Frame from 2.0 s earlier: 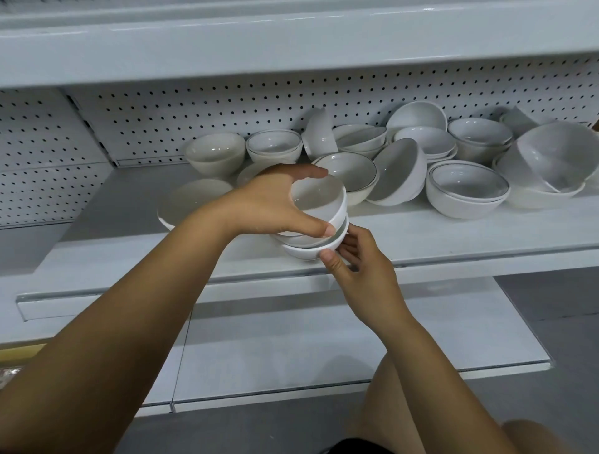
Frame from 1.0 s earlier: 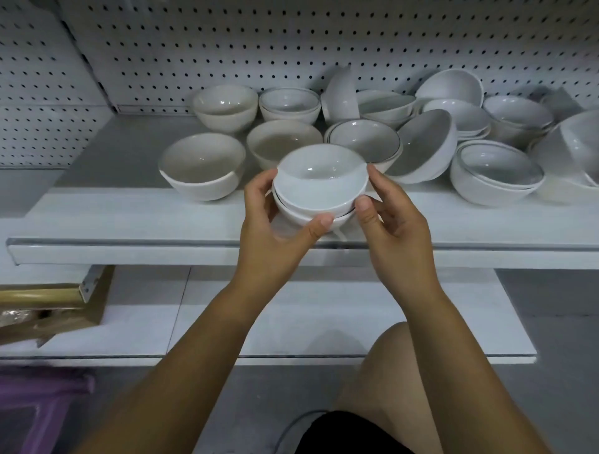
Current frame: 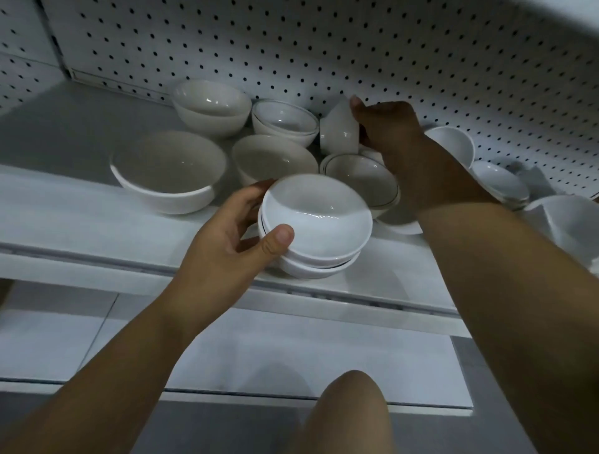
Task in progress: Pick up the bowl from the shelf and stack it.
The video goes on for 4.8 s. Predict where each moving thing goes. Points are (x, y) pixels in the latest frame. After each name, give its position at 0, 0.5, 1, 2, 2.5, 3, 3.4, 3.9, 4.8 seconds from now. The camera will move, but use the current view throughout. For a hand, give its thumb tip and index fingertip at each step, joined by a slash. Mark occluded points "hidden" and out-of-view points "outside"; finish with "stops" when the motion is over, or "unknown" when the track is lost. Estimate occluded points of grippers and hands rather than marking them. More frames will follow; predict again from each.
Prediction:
white ceramic bowl: (314, 262) (313, 261) (310, 260) (314, 266) (309, 265) (309, 266) (307, 263) (344, 311) outside
white ceramic bowl: (315, 224) (317, 223) (316, 220) (317, 231) (310, 247) (312, 249) (313, 248) (350, 295) outside
white ceramic bowl: (340, 128) (344, 126) (361, 117) (370, 161) (321, 205) (323, 206) (326, 205) (368, 246) outside
left hand: (295, 230)/(278, 182) (290, 222)/(281, 184) (284, 226)/(279, 183) (293, 227)/(281, 186) (290, 225)/(276, 190) (277, 202)/(279, 186) (276, 208)/(278, 193) (327, 278)/(310, 221) outside
right hand: (351, 99)/(360, 127) (353, 106)/(355, 120) (390, 104)/(376, 107) (417, 160)/(410, 163) (352, 215)/(346, 214) (344, 234)/(350, 209) (304, 282)/(357, 229) (344, 328)/(394, 259) outside

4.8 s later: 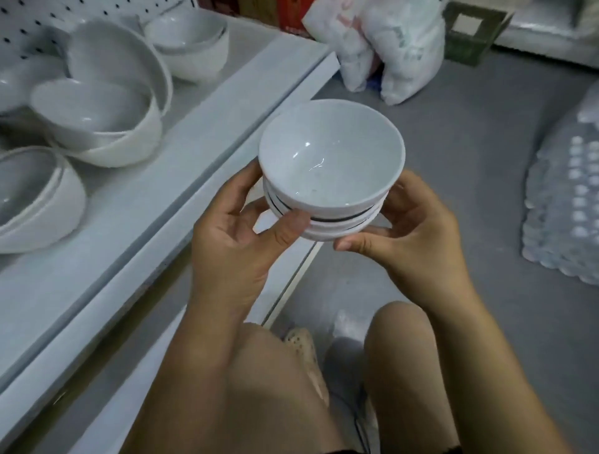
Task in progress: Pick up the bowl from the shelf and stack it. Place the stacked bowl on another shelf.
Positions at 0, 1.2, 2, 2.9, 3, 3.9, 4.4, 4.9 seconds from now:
white ceramic bowl: (324, 231) hidden hidden outside outside outside outside outside
white ceramic bowl: (326, 219) hidden hidden outside outside outside outside outside
white ceramic bowl: (331, 159) hidden hidden outside outside outside outside outside

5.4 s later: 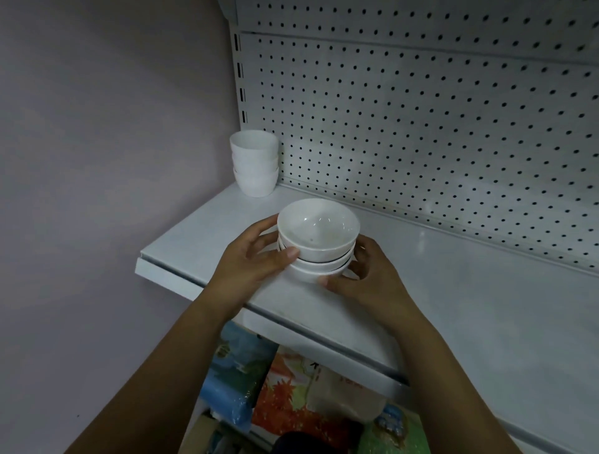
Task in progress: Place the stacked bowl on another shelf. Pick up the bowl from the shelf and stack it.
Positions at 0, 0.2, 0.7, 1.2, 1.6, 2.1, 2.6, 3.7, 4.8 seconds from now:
white ceramic bowl: (316, 273) (317, 271) (308, 227) (306, 196) (307, 195) (308, 197) (308, 197) hidden hidden
white ceramic bowl: (316, 264) (318, 262) (309, 217) (308, 189) (309, 186) (309, 186) (309, 186) hidden hidden
white ceramic bowl: (318, 229) (319, 228) (310, 191) (309, 169) (310, 166) (310, 168) (310, 168) hidden hidden
left hand: (298, 253)/(286, 217) (285, 250)/(278, 218) (254, 234)/(237, 224) (257, 235)/(231, 222) (258, 236)/(231, 227) (246, 239)/(235, 224) (28, 440)/outside unknown
right hand: (320, 283)/(342, 234) (309, 287)/(341, 221) (298, 234)/(331, 192) (296, 204)/(330, 174) (300, 204)/(332, 180) (307, 242)/(326, 201) (123, 411)/(134, 299) unknown

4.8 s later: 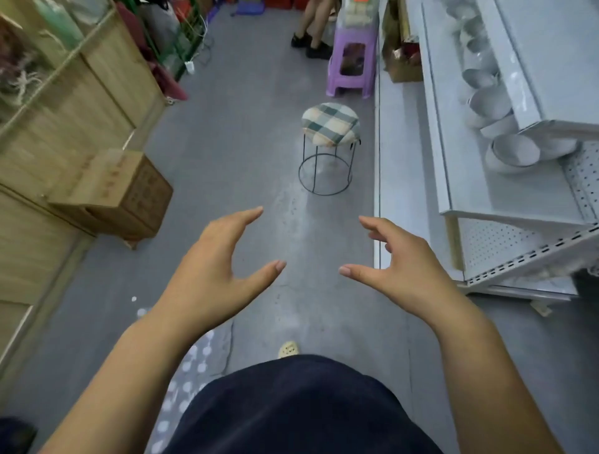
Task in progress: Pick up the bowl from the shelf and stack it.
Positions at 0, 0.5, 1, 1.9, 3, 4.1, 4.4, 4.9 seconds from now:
small dark-rimmed bowl: hidden (478, 80) (478, 80) (478, 80) (478, 80) (479, 79) (474, 69) (456, 62)
left hand: (281, 264)/(262, 207) (325, 112)/(312, 78) (350, 50)/(337, 26) (406, 6)/outside (443, 71)/(437, 78) (460, 55)/(455, 72) (460, 55)/(459, 62) (446, 43)/(468, 53)
right hand: (341, 269)/(359, 214) (367, 131)/(384, 100) (391, 58)/(403, 38) (417, 32)/(441, 43) (442, 87)/(452, 93) (470, 69)/(467, 78) (470, 54)/(470, 60) (452, 49)/(453, 54)

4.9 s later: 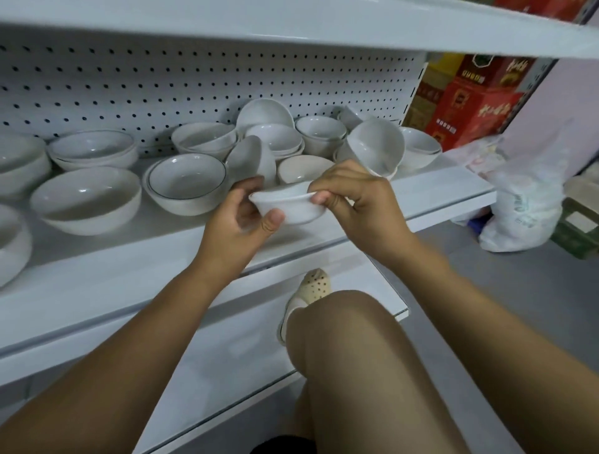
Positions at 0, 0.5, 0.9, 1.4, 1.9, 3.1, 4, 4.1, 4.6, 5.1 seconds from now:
small dark-rimmed bowl: (289, 202) (292, 221) (294, 225) (277, 224) (274, 226) (270, 228) (269, 227) (269, 227) (262, 248) (266, 252)
small dark-rimmed bowl: (205, 136) (205, 136) (205, 136) (205, 136) (205, 136) (207, 138) (246, 135) (258, 157) (269, 213) (270, 221)
left hand: (287, 207)/(265, 182) (298, 237)/(264, 226) (301, 249)/(267, 228) (269, 257)/(263, 219) (257, 257)/(259, 212) (249, 258)/(254, 215) (249, 262)/(253, 218) (251, 263)/(252, 215) (253, 263)/(253, 208) (254, 263)/(251, 208)
right hand: (313, 191)/(311, 194) (346, 191)/(343, 184) (359, 155)/(362, 156) (317, 149)/(318, 143) (264, 115)/(262, 123) (210, 129)/(215, 128) (281, 143)/(272, 141) (295, 168)/(283, 166) (299, 226)/(288, 221) (286, 244)/(299, 215)

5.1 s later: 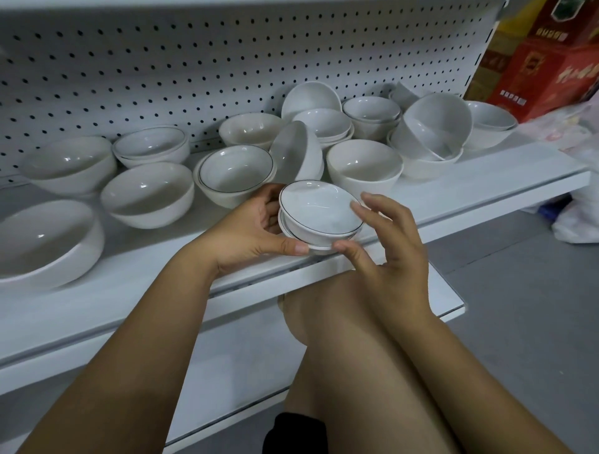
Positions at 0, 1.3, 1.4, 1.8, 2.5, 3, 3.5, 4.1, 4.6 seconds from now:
small dark-rimmed bowl: (315, 245) (231, 265) (231, 265) (232, 264) (234, 265) (234, 266) (234, 264) (241, 262) (232, 275)
small dark-rimmed bowl: (321, 213) (224, 234) (227, 232) (232, 232) (234, 230) (230, 232) (228, 231) (237, 254) (226, 264)
small dark-rimmed bowl: (150, 143) (150, 143) (150, 143) (150, 143) (165, 139) (160, 132) (181, 148) (231, 219) (222, 224)
left hand: (305, 258)/(299, 200) (165, 201)/(162, 202) (163, 178)/(157, 179) (165, 143)/(146, 163) (173, 143)/(165, 154) (149, 119)/(152, 137) (146, 147)/(155, 146) (201, 228)/(205, 230) (210, 256)/(212, 230)
right hand: (339, 238)/(354, 207) (215, 273)/(259, 207) (210, 273)/(260, 208) (214, 271)/(268, 208) (213, 271)/(266, 206) (212, 271)/(265, 205) (212, 270)/(263, 206) (220, 269)/(263, 206) (239, 258)/(265, 203)

